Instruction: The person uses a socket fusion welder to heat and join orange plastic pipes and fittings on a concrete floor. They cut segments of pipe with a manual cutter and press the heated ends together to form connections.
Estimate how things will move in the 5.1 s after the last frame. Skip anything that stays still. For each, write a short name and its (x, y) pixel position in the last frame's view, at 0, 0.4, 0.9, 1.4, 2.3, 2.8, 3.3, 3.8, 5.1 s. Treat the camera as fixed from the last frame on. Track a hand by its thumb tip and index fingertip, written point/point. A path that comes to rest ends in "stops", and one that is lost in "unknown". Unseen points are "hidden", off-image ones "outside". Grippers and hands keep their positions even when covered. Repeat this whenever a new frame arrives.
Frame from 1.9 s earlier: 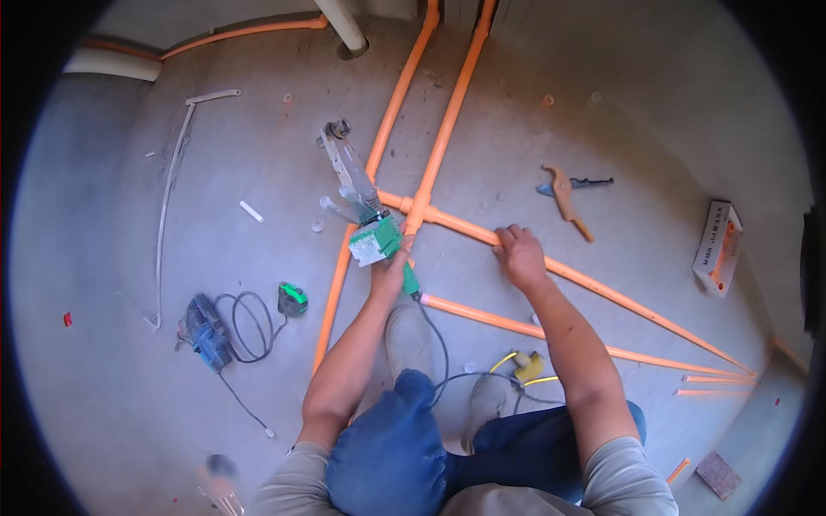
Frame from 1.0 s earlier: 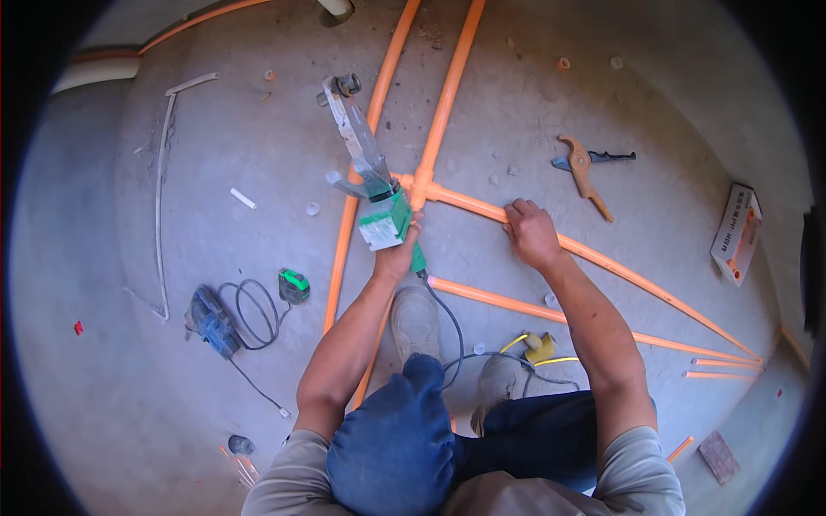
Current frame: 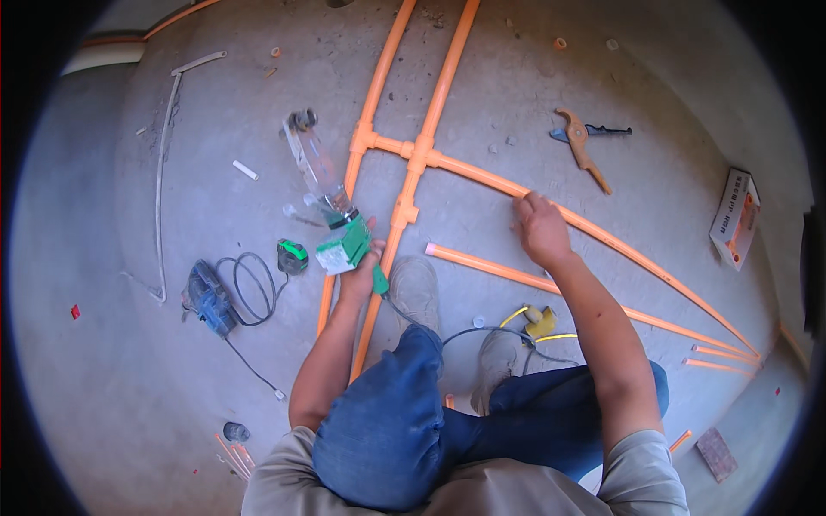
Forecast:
green socket fusion welder: (339, 232) (361, 245) (375, 204) (384, 178) (323, 200) (320, 206) (278, 219) (291, 223) (295, 276)
long orange pipe: (594, 301) (598, 306) (636, 320) (630, 340) (637, 341) (636, 338) (626, 317) (605, 311) (616, 300)
left hand: (377, 250)/(371, 221) (400, 261)/(401, 247) (414, 235)/(426, 216) (417, 211)/(430, 204) (365, 205)/(384, 196) (353, 203)/(379, 201) (304, 212)/(332, 206) (339, 234)/(348, 241) (352, 297)/(357, 295)
right hand: (519, 221)/(519, 203) (523, 274)/(524, 270) (517, 281)/(522, 274) (521, 282)/(518, 278) (493, 290)/(497, 277) (496, 280)/(504, 271) (518, 280)/(522, 276) (516, 274)/(525, 265) (549, 259)/(556, 249)

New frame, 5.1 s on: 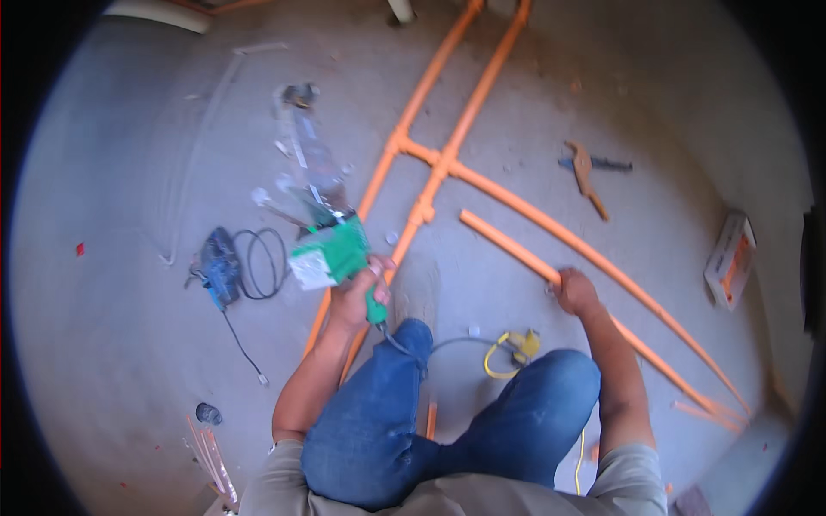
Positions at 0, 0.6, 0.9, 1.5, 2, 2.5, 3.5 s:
green socket fusion welder: (329, 235) (332, 290) (327, 284) (430, 305) (402, 278) (393, 275) (396, 272)
left hand: (376, 265)/(380, 265) (380, 339)/(378, 331) (370, 334)/(369, 332) (420, 352)/(414, 359) (397, 323)/(395, 325) (388, 319)/(387, 320) (390, 314)/(389, 315)

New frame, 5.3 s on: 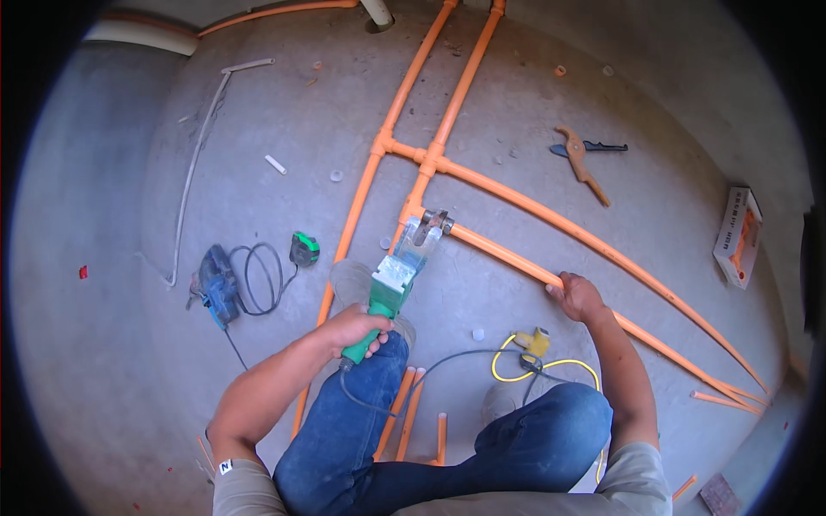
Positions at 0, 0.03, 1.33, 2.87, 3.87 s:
green socket fusion welder: (396, 273) (396, 273) (382, 275) (253, 310) (293, 284)
long orange pipe: (618, 319) (618, 317) (621, 316) (596, 316) (596, 316)
orange and black pipe cutter: (578, 155) (578, 155) (578, 155) (578, 155) (564, 174)
left hand: (392, 321)/(389, 322) (392, 321)/(389, 323) (376, 319)/(376, 321) (318, 351)/(316, 342) (339, 307)/(349, 297)
right hand: (551, 284)/(563, 280) (551, 284)/(563, 281) (547, 279)/(560, 281) (505, 337)/(507, 330) (579, 198)/(583, 172)

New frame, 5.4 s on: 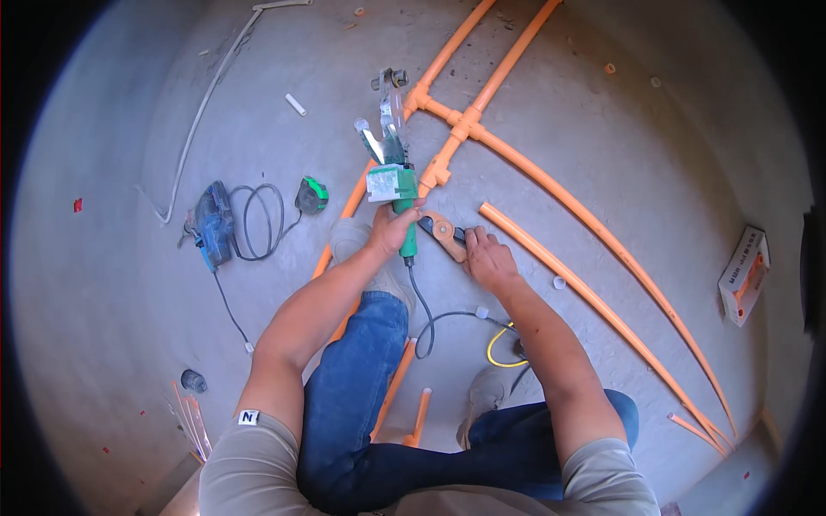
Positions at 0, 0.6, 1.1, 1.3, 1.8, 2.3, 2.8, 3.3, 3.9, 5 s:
green socket fusion welder: (394, 173) (411, 162) (390, 155) (395, 157) (317, 167) (328, 195) (326, 204) (330, 203) (358, 219) (409, 254)
long orange pipe: (610, 315) (610, 315) (610, 315) (610, 315) (610, 315) (610, 315) (610, 315) (610, 315) (612, 310) (631, 334)
orange and black pipe cutter: (450, 239) (446, 239) (434, 239) (430, 232) (425, 230) (423, 228) (423, 232) (416, 234) (423, 237) (423, 237)
left hand: (416, 206)/(422, 194) (427, 198)/(433, 187) (419, 194)/(426, 181) (419, 195)/(426, 185) (358, 210)/(376, 193) (364, 234)/(380, 218) (359, 244)/(374, 227) (366, 246)/(381, 229) (379, 271)/(388, 265) (398, 306)/(393, 312)
right hand: (472, 250)/(472, 235) (467, 252)/(464, 226) (446, 245)/(441, 223) (445, 236)/(439, 215) (447, 232)/(442, 209) (450, 227)/(445, 204) (444, 242)/(443, 233) (431, 250)/(434, 238) (489, 196)/(490, 186) (571, 290)/(582, 289)

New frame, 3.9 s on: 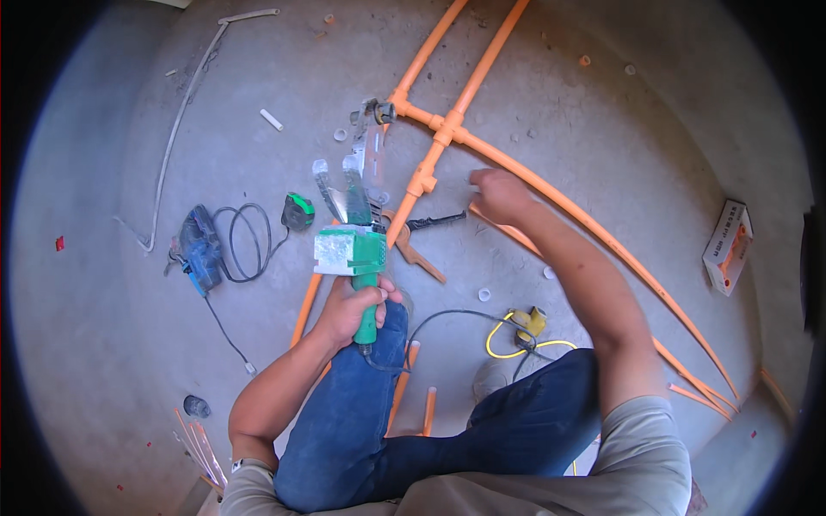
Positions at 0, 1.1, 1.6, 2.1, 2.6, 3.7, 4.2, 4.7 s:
green socket fusion welder: (355, 236) (408, 265) (410, 260) (408, 259) (412, 263) (410, 263) (409, 264) hidden
long orange pipe: (609, 304) (628, 317) (620, 311) (612, 300) (610, 295) (612, 290) (615, 283) (613, 281)
left hand: (383, 287)/(390, 280) (403, 318)/(398, 324) (404, 313)/(400, 318) (405, 313)/(400, 317) (405, 315)/(403, 317) (406, 320)/(402, 318) (406, 322)/(402, 320) unknown
right hand: (479, 198)/(480, 187) (565, 282)/(575, 279) (554, 274)/(563, 272) (535, 255)/(546, 257) (529, 252)/(544, 256) (530, 248)/(544, 260) (531, 242)/(544, 262) (530, 244)/(547, 254)

